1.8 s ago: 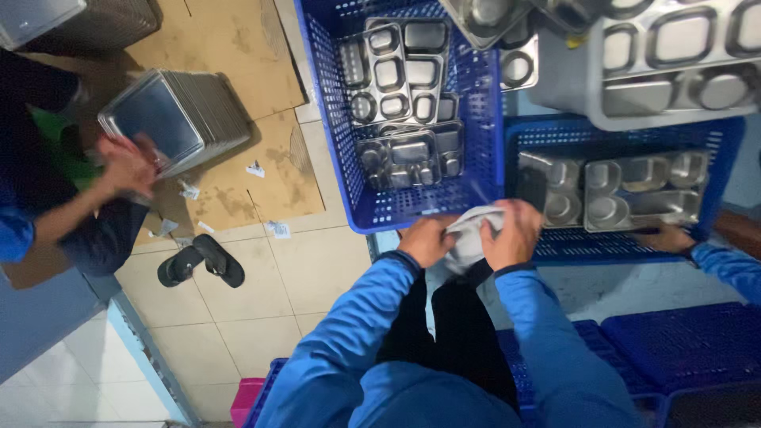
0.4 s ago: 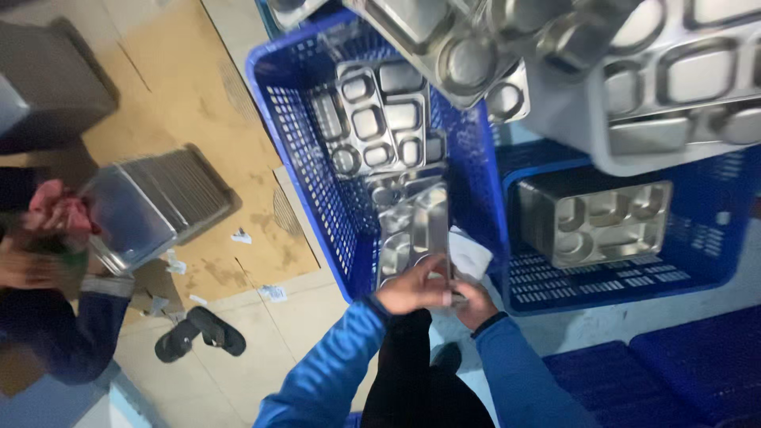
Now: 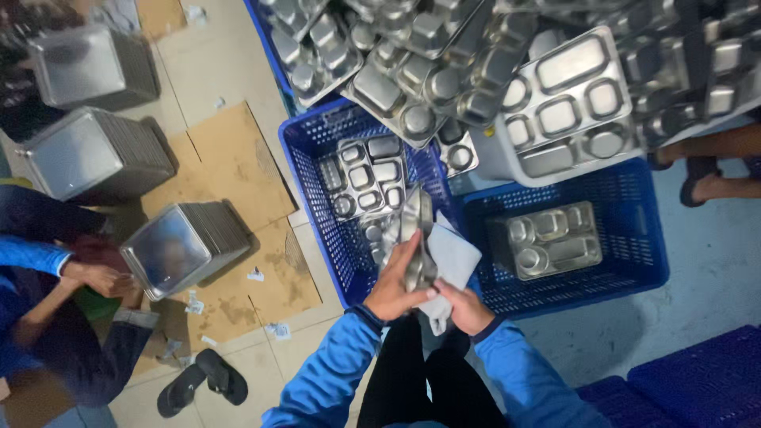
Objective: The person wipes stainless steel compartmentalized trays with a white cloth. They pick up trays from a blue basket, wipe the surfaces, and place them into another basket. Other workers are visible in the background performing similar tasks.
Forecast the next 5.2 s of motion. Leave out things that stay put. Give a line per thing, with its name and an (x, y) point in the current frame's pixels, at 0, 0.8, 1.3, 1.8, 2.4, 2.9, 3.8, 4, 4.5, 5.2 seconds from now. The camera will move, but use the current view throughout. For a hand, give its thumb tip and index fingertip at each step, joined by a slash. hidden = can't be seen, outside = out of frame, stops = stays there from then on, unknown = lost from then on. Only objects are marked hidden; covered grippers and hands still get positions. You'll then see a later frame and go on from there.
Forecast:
white cloth: (451, 262) (564, 411) outside (628, 427) outside outside outside outside outside outside
steel compartment tray: (415, 240) (552, 343) (526, 350) (576, 397) outside outside (618, 382) (560, 368) (562, 376) (634, 337)
left hand: (435, 298)/(419, 231) outside/(552, 350) (500, 393)/(521, 362) outside/(547, 413) outside outside outside (425, 355)/(449, 324) (455, 392)/(479, 347) (534, 380)/(548, 341)
right hand: (440, 284)/(428, 275) outside/(551, 419) outside outside/(620, 407) outside outside outside outside/(700, 417) outside outside

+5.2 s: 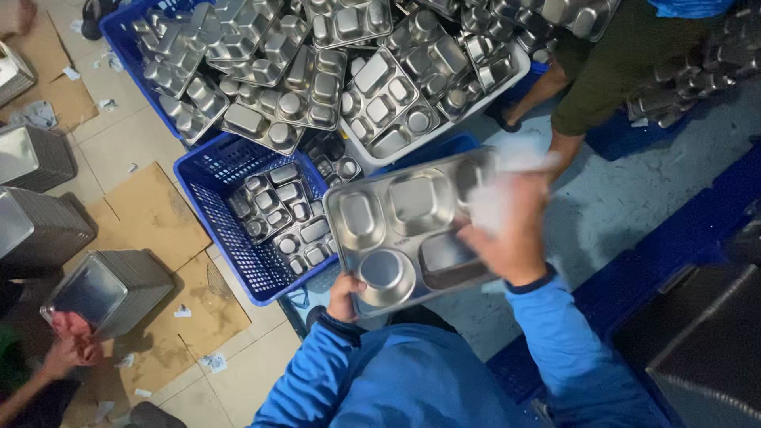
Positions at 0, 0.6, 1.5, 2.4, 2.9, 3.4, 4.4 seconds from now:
white cloth: (505, 184) (446, 220) (451, 268) (468, 305) (463, 306) (441, 265) (346, 233)
steel compartment tray: (416, 232) (417, 243) (442, 233) (450, 258) (436, 208) stops
left hand: (357, 283)/(368, 257) (383, 298)/(385, 243) (409, 277)/(400, 239) (427, 272)/(418, 263) (410, 283)/(379, 271) (429, 263)/(430, 248) (323, 245)/(315, 239)
right hand: (474, 228)/(516, 189) (413, 258)/(430, 222) (418, 291)/(410, 283) (482, 266)/(485, 262) (464, 280)/(464, 272) (458, 252)/(444, 234) (353, 235)/(350, 234)

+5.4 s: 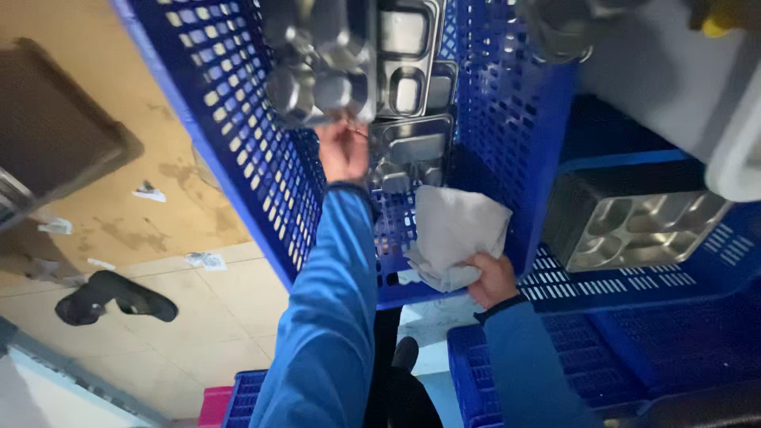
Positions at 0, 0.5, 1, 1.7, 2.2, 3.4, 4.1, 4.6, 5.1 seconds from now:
white cloth: (458, 234) (488, 284) outside outside outside outside outside outside outside
steel compartment tray: (321, 59) (422, 298) outside hidden hidden outside outside outside outside
left hand: (343, 126)/(329, 115) (424, 366)/(423, 317) outside unknown
right hand: (467, 262)/(462, 249) (496, 328)/(483, 303) outside outside outside outside outside outside outside

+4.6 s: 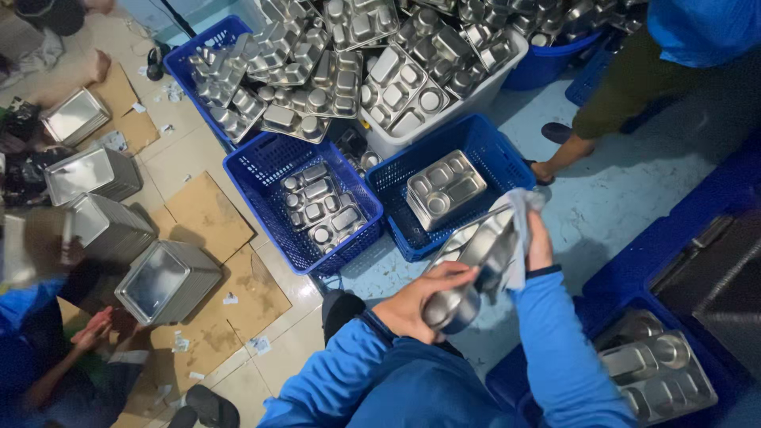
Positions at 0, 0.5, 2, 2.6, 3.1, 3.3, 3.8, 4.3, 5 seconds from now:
white cloth: (518, 232) (487, 273) (442, 300) (466, 248) (489, 239) (476, 257) (491, 265) (412, 295) (415, 240)
steel compartment tray: (473, 262) (451, 213) (476, 225) (470, 267) (449, 268) (438, 252) (414, 250) (428, 264) (449, 202)
left hand: (437, 342)/(477, 272) (437, 307)/(477, 256) (399, 241)/(411, 219) (397, 252)/(419, 238) (382, 248)/(398, 232) (373, 241)/(387, 224) (364, 227)/(373, 224) (396, 220)/(397, 215) (407, 230)/(404, 226)
right hand: (527, 212)/(505, 204) (482, 251)/(479, 240) (434, 292)/(440, 290) (470, 258)/(484, 234) (491, 242)/(491, 229) (470, 262)/(463, 254) (488, 253)/(490, 254) (428, 264)/(427, 270) (417, 245)/(422, 239)

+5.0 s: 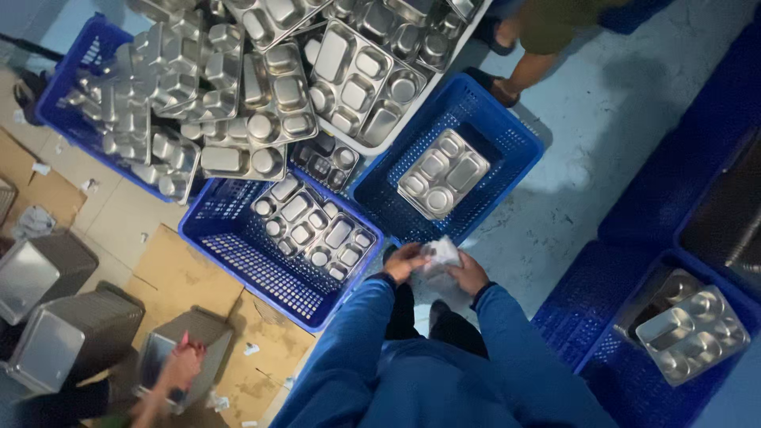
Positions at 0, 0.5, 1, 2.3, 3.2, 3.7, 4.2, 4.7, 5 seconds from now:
white cloth: (439, 257) (434, 247) (399, 306) (341, 259) (344, 241) (303, 251) (303, 252) (299, 263) (313, 237)
steel compartment tray: (340, 248) (340, 248) (340, 248) (329, 251) (336, 245) (295, 253) (296, 240) (294, 230) (302, 237)
left hand: (429, 254)/(419, 242) (450, 269)/(443, 257) (388, 298)/(385, 294) (308, 252)/(309, 252) (322, 229)/(325, 226) (292, 257)/(286, 223) (287, 255)/(289, 227) (277, 235)/(284, 224) (280, 238)/(292, 232)
right hand: (444, 263)/(445, 249) (474, 247)/(474, 247) (434, 277)/(436, 286) (346, 271)/(343, 261) (343, 249)/(346, 227) (308, 266)/(306, 238) (299, 265)/(306, 236) (298, 272)/(302, 247) (316, 266)/(302, 252)

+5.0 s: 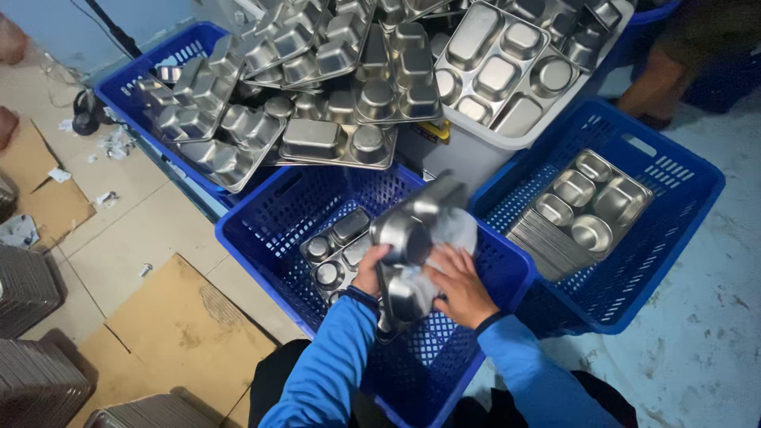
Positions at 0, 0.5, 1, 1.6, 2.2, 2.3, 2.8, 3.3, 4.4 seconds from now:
white cloth: (445, 244) (473, 262) (510, 258) (557, 223) (512, 271) (521, 261) (529, 246) (522, 227) (519, 275)
steel compartment tray: (414, 253) (411, 238) (434, 257) (479, 287) (468, 198) (471, 192) (458, 212) (452, 235) (476, 265)
left hand: (384, 246)/(400, 242) (371, 256)/(393, 237) (374, 278)/(400, 243) (455, 377)/(510, 318) (437, 284)/(469, 263) (427, 270)/(439, 228) (364, 245)/(394, 214) (403, 260)/(400, 218) (427, 290)/(439, 236)
right hand: (438, 300)/(425, 266) (464, 269)/(484, 239) (516, 240)/(510, 222) (577, 226)/(531, 211) (506, 251)/(508, 229) (508, 249)/(515, 228) (504, 248)/(503, 244) (500, 235)/(521, 226) (509, 249)/(521, 228)

